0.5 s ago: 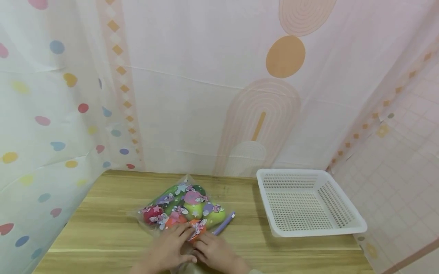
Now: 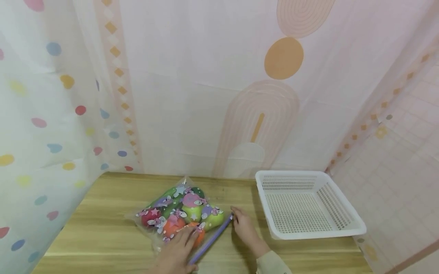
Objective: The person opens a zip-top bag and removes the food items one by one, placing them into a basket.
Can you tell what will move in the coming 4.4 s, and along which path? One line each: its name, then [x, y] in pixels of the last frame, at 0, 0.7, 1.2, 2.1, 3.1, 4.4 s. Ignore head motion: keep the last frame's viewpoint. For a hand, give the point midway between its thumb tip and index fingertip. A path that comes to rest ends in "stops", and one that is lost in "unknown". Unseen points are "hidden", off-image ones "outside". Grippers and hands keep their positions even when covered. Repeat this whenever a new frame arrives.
clear printed zip-top bag with purple seal: [182, 218] [186, 218] [187, 216] [185, 213] [185, 212] [189, 212]
orange tangerine: [195, 234] [191, 235] [187, 231] [175, 231] [175, 229] [183, 227]
green pear: [214, 218] [212, 223] [210, 225] [202, 228] [202, 227] [208, 224]
left hand: [189, 247] [179, 242] [176, 234] [201, 241] [192, 239] [179, 237]
right hand: [222, 211] [224, 224] [219, 234] [205, 243] [205, 234] [217, 230]

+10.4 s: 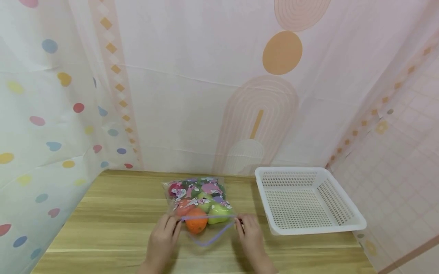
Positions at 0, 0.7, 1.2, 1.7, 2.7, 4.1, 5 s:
orange tangerine: [196, 221] [201, 222] [202, 223] [202, 223] [201, 222] [212, 236] [244, 225]
left hand: [171, 219] [182, 219] [186, 216] [186, 217] [184, 218] stops
right hand: [226, 217] [231, 216] [229, 220] [206, 227] [189, 218] [202, 234] [235, 224]

